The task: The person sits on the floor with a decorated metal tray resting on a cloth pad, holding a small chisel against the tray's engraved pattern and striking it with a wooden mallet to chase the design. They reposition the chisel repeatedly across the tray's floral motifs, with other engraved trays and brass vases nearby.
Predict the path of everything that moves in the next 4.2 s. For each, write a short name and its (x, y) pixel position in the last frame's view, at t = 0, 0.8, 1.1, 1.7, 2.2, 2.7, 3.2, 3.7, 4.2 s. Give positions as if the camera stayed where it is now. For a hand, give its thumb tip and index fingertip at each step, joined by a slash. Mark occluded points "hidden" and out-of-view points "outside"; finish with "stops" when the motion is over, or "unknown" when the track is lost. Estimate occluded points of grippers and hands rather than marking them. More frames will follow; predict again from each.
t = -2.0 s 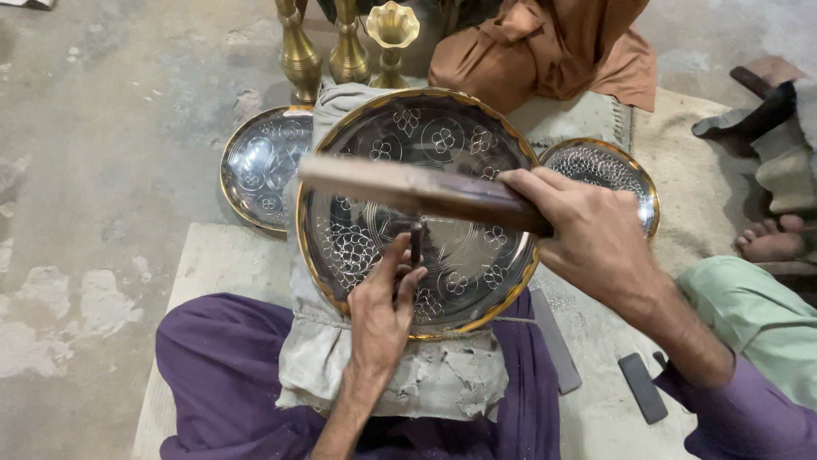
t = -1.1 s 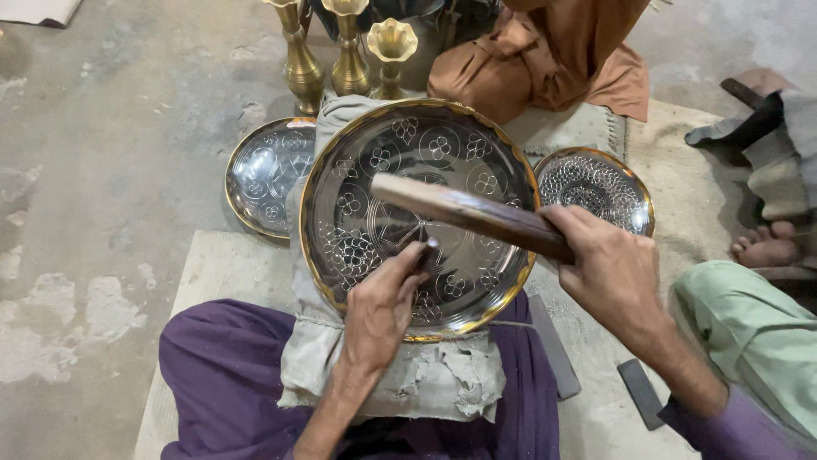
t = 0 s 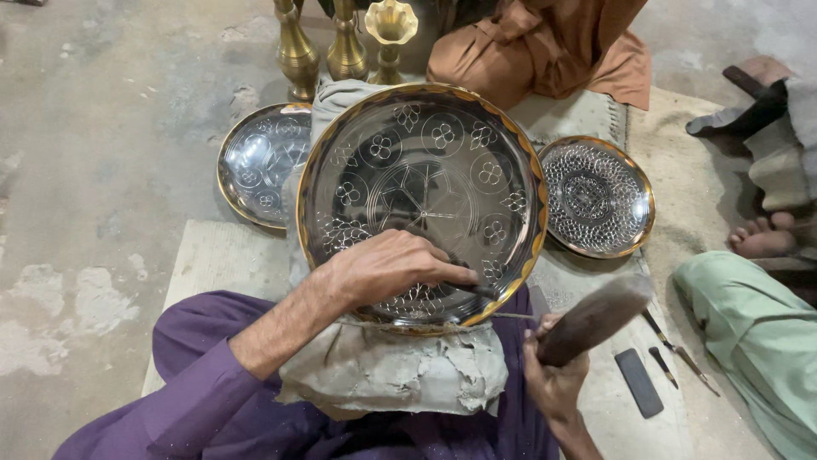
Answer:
wooden mallet stick: (591, 322) (573, 288) (516, 285) (575, 285) (594, 345) (523, 223) (461, 173) (486, 195) (528, 231)
small dark metal chisel: (470, 286) (462, 267) (457, 263) (459, 262) (431, 234) (424, 235) (423, 233) (435, 239) (457, 252)
left hand: (434, 279)/(477, 275) (430, 268)/(465, 253) (431, 276)/(465, 246) (430, 277)/(466, 249) (430, 263)/(430, 215) (429, 263)/(421, 217) (427, 262)/(418, 221) (432, 265)/(436, 225) (441, 276)/(462, 237)
right hand: (532, 335)/(553, 320) (532, 339)/(544, 312) (540, 340)/(550, 316) (544, 332)/(561, 308) (514, 357)/(532, 341) (545, 285)/(560, 234) (535, 227)/(520, 159) (550, 236)/(542, 179) (561, 283)/(561, 238)

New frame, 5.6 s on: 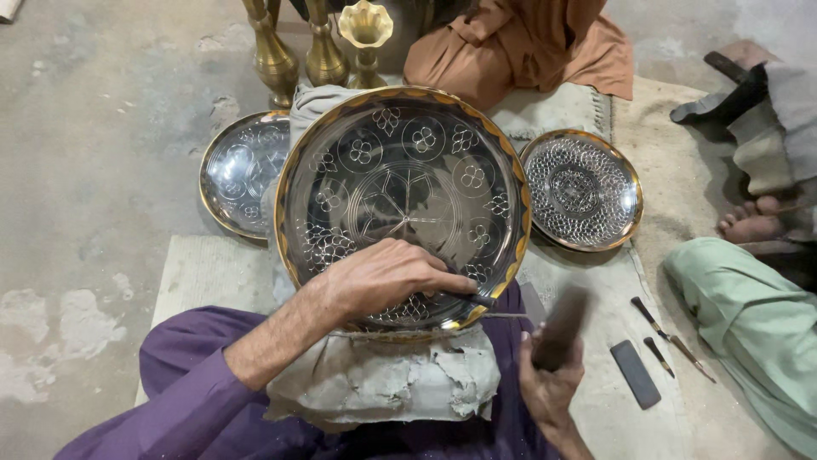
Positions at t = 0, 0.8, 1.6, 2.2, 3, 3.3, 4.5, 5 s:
wooden mallet stick: (562, 330) (609, 241) (535, 162) (474, 209) (557, 244) (530, 258) (406, 137) (398, 176)
small dark metal chisel: (470, 296) (454, 259) (422, 247) (423, 244) (455, 265) (453, 271) (394, 231) (387, 239)
left hand: (425, 284)/(475, 281) (428, 280)/(456, 243) (416, 274)/(418, 230) (414, 279)/(415, 236) (427, 282)/(460, 251) (426, 282)/(461, 253) (399, 259)/(386, 222) (403, 257)/(383, 225)
right hand: (524, 336)/(548, 323) (547, 310)/(558, 269) (543, 258)/(537, 196) (536, 265)/(527, 213) (530, 310)/(554, 299) (530, 316)/(550, 298) (524, 228)/(487, 166) (514, 214)/(480, 148)

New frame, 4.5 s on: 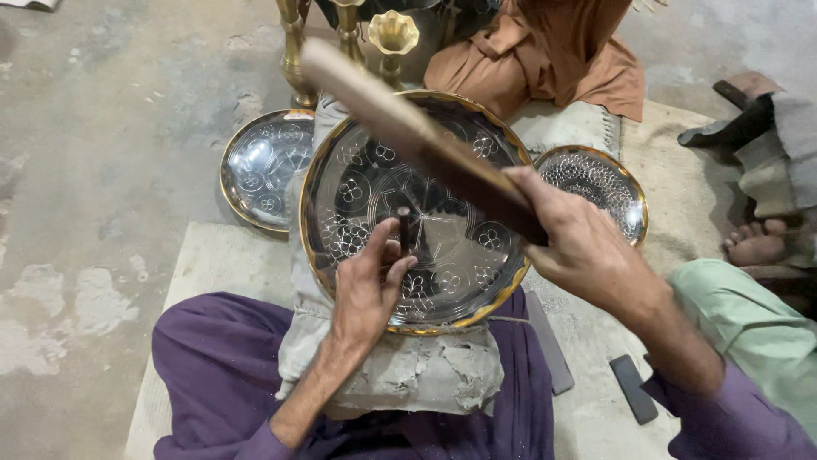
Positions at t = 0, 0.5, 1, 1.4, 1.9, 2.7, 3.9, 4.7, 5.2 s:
wooden mallet stick: (424, 141) (415, 176) (403, 174) (441, 190) (479, 208) (509, 218) (493, 210) (446, 194) (493, 209)
small dark metal chisel: (405, 231) (398, 239) (399, 237) (420, 233) (432, 237) (447, 248) (414, 237) (423, 237) (444, 240)
left hand: (408, 259)/(398, 222) (412, 257)/(395, 224) (412, 258)/(394, 220) (419, 263)/(416, 220) (423, 268)/(425, 223) (431, 270)/(447, 229) (420, 259)/(411, 219) (426, 262)/(419, 221) (434, 267)/(446, 226)
right hand: (532, 235)/(500, 173) (523, 220)/(496, 154) (510, 216)/(479, 163) (529, 234)/(521, 184) (545, 257)/(544, 216) (544, 285)/(555, 236) (563, 262)/(544, 206) (538, 236)/(517, 175) (559, 263)/(559, 220)

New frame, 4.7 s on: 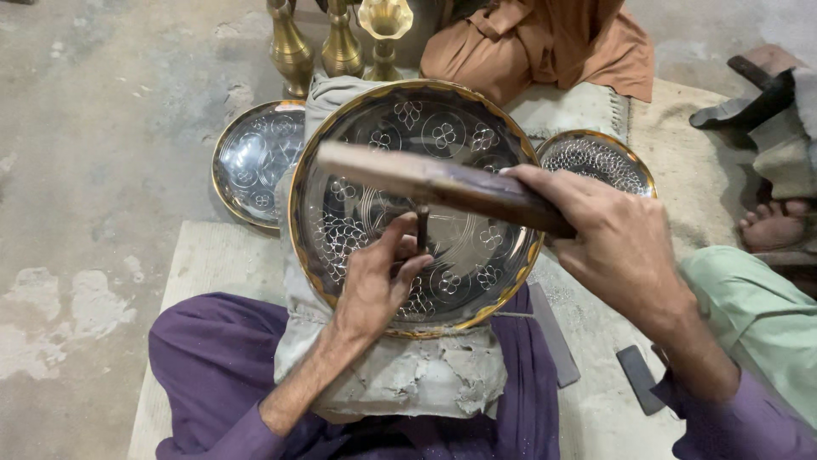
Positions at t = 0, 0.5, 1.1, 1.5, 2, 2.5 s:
wooden mallet stick: (446, 187) (496, 200) (594, 235) (536, 204) (439, 183) (484, 151)
small dark metal chisel: (423, 231) (445, 234) (468, 255) (404, 224) (402, 226) (414, 225)
left hand: (427, 257)/(419, 215) (435, 262)/(446, 219) (432, 276)/(470, 238) (407, 253)/(398, 208) (412, 255)/(394, 206) (416, 257)/(411, 216)
right hand: (543, 228)/(521, 165) (565, 255)/(565, 211) (545, 302)/(556, 268) (550, 277)/(572, 225) (533, 231)/(504, 165) (544, 236)/(527, 168)

